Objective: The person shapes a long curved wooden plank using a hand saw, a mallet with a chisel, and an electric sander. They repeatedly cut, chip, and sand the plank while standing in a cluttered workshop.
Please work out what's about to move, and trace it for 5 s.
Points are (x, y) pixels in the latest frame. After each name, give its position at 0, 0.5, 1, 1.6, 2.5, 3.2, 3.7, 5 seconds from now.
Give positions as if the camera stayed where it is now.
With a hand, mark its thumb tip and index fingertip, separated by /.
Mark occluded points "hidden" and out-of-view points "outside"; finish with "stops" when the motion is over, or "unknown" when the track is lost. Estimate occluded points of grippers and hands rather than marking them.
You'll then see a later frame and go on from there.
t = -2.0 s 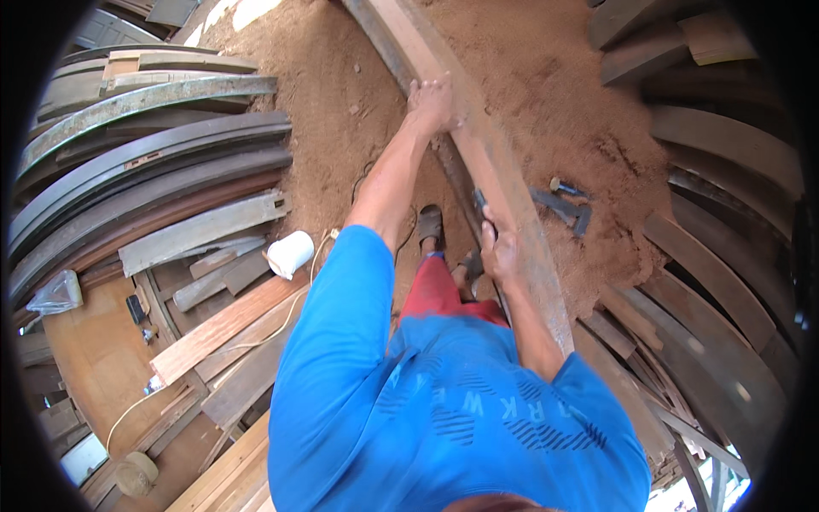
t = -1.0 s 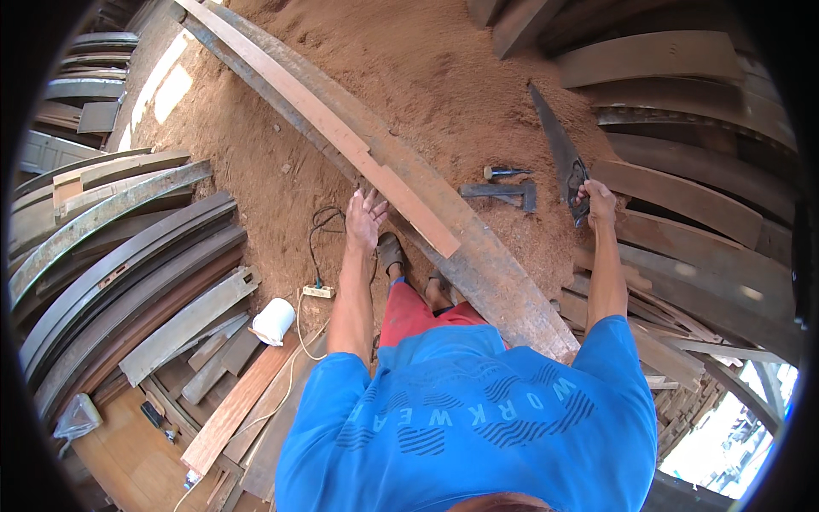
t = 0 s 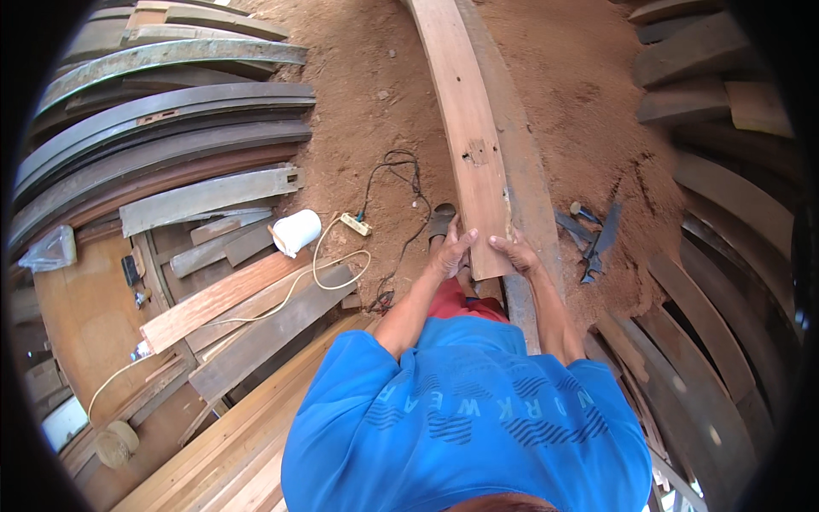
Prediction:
long light wooden plank: (462, 96) (408, 105) (453, 101) (473, 89) (468, 67) (489, 102) (497, 131) (526, 133)
red electric planer: hidden hidden hidden hidden (466, 345) (466, 345) (466, 345) (418, 368)
left hand: (473, 228)/(462, 220) (419, 227)/(407, 229) (472, 223)/(460, 220) (493, 189)/(452, 167) (480, 158)/(481, 138) (509, 232)/(530, 220) (512, 220)/(527, 207) (515, 236)/(529, 222)
right hand: (490, 240)/(492, 224) (438, 247)/(451, 239) (486, 237)/(499, 230) (532, 246)/(535, 254) (477, 312)/(470, 319) (399, 349)/(395, 348) (426, 357)/(423, 360) (411, 377)/(410, 375)

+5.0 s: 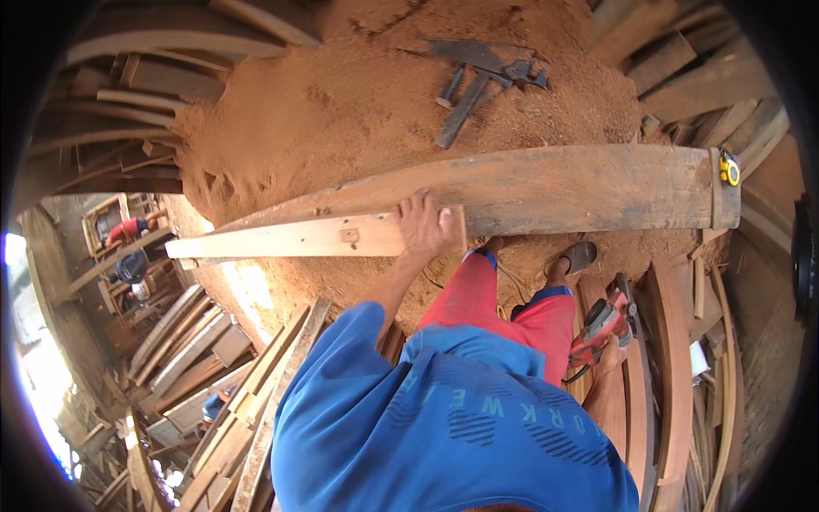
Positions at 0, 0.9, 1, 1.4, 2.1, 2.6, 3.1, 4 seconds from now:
long light wooden plank: (307, 238) (264, 250) (264, 250) (264, 250) (264, 250) (270, 247) (258, 250) (289, 238)
red electric planer: (601, 328) (387, 214) (381, 229) (351, 246) (330, 236) (362, 210) (339, 240) (575, 235)
left hand: (445, 213)/(433, 190) (361, 259)/(345, 276) (378, 272)/(366, 282) (457, 314)/(458, 318) (427, 278)/(426, 280) (370, 243)/(371, 245) (408, 283)/(412, 285) (373, 229)/(368, 227)
right hand: (611, 334)/(610, 334) (393, 234)/(412, 226) (382, 244)/(400, 235) (346, 263)/(364, 235) (326, 241)/(350, 231) (358, 226)/(390, 220) (334, 258)/(348, 227) (618, 225)/(603, 232)

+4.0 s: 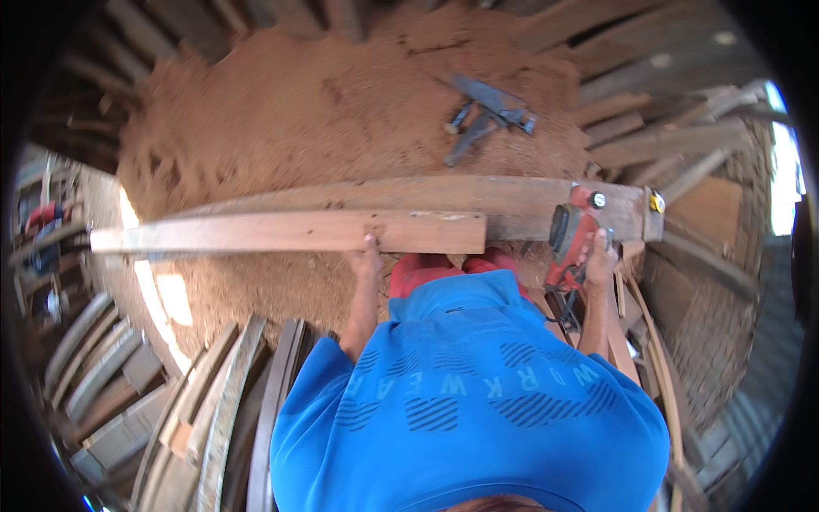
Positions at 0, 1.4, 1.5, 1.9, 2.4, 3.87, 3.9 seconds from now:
long light wooden plank: (292, 230) (276, 233) (271, 231) (244, 253) (250, 256) (267, 241) (267, 239)
red electric planer: (576, 238) (633, 226) stops
left hand: (372, 233)/(361, 232) (389, 236)/(389, 235) (390, 239)/(392, 236) (396, 267)/(398, 261) (397, 274)/(397, 270) (330, 246)/(344, 240) (335, 243)/(350, 241)
right hand: (602, 232)/(588, 238) (544, 198)/(547, 191) (488, 210)/(492, 196) (442, 262)/(445, 239) (442, 269)/(445, 246) (453, 252)/(429, 204) (454, 246)/(429, 198)

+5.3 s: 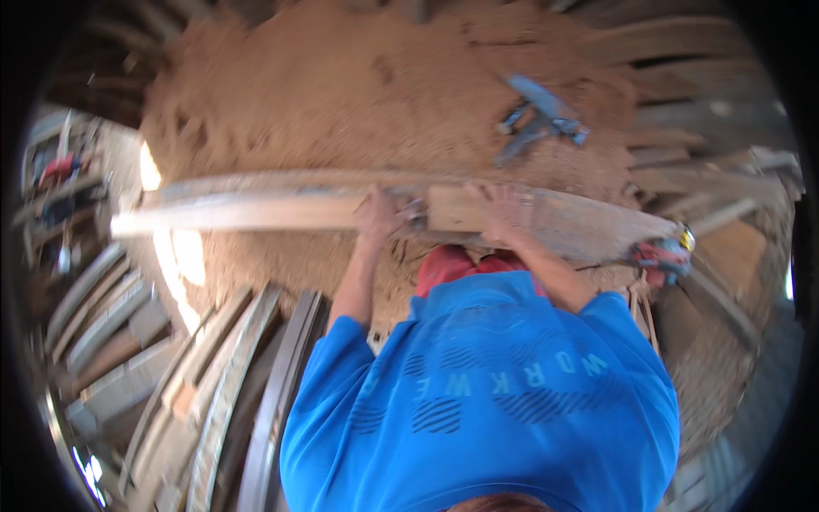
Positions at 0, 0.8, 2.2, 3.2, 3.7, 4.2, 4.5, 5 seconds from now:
small square grey wood block: hidden hidden (640, 225) (642, 202) (643, 230) (659, 306) (693, 312) (682, 255)
left hand: (410, 213)/(373, 190) (489, 148)/(492, 118) (643, 211)/(636, 199) (651, 214)/(634, 204) (647, 210)/(635, 205) (641, 202)/(633, 193) (671, 210)/(668, 196) (680, 269)/(693, 251)
right hand: (490, 230)/(472, 185) (570, 223)/(576, 216) (635, 229)/(642, 224) (634, 208)/(638, 204) (640, 243)/(640, 246) (651, 316)/(653, 317) (681, 324)/(682, 318) (675, 279)/(682, 265)

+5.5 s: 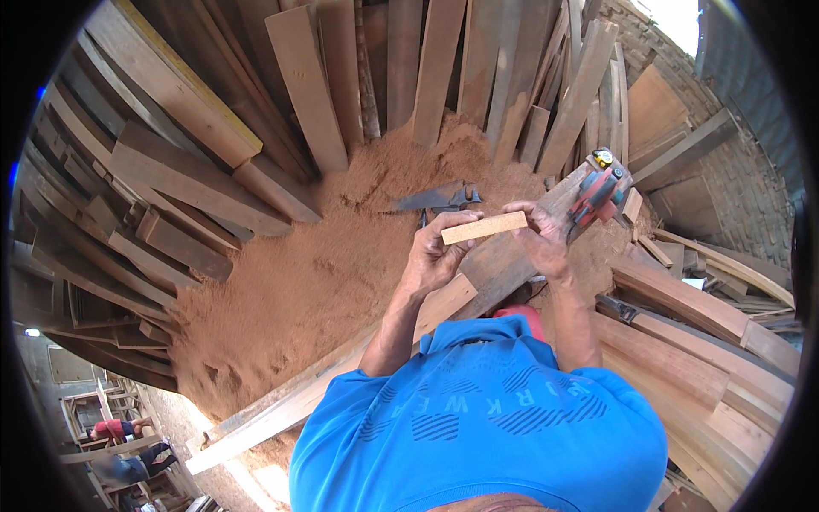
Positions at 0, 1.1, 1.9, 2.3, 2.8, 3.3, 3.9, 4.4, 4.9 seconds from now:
small square grey wood block: (484, 228) (425, 319) (423, 320) (422, 322) (422, 323) (426, 323) (431, 321) (422, 326) (417, 324)
left hand: (476, 243)/(475, 224) (408, 330)/(388, 316) (412, 321)/(401, 306) (414, 316)/(408, 303) (409, 318)/(406, 305) (398, 333)/(395, 320) (413, 315)/(411, 306) (412, 316)/(412, 303) (408, 314)/(405, 305)
right hand: (514, 229)/(509, 212) (437, 296)/(438, 290) (455, 324)/(457, 329) (444, 324)/(443, 331) (445, 325)/(443, 331) (451, 326)/(450, 331) (455, 324)/(454, 330) (443, 329)/(444, 336) (439, 327)/(442, 333)

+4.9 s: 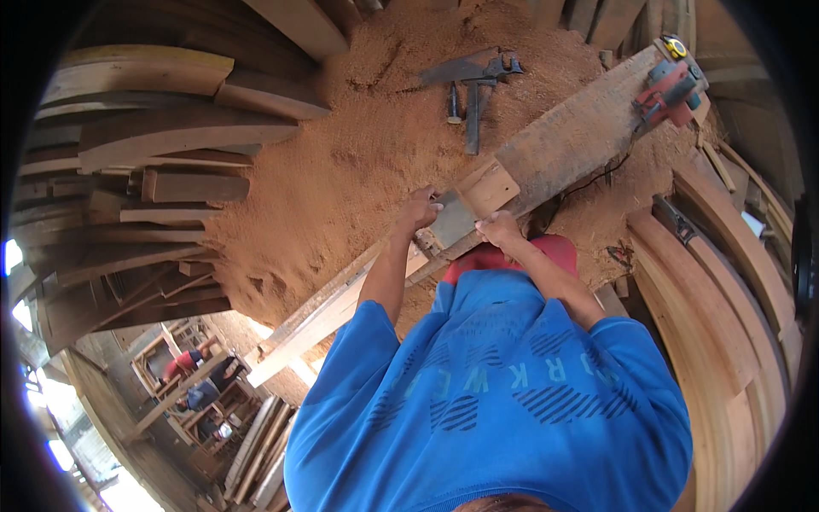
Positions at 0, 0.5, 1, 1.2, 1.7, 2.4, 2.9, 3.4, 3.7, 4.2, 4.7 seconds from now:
small square grey wood block: (452, 219) (468, 202) (465, 198) (462, 196) (463, 197) (451, 206) (445, 219) (449, 219) (445, 221) (442, 218) (440, 215)
left hand: (441, 208)/(437, 196) (451, 195)/(449, 182) (450, 190)/(451, 177) (447, 190)/(449, 178) (448, 191)/(448, 178) (433, 199)/(439, 191) (426, 213)/(429, 201) (430, 212)/(432, 200) (426, 206)/(421, 183) (337, 482)/(372, 504) (469, 496)/(493, 491)
right hand: (477, 223)/(481, 230) (489, 212)/(486, 218) (470, 227)/(470, 224) (467, 226)/(469, 225) (466, 227)/(466, 230) (463, 228)/(461, 234) (454, 238)/(453, 245) (463, 235)/(468, 236) (473, 230)/(480, 227) (506, 254)/(510, 254) (498, 259)/(502, 258)

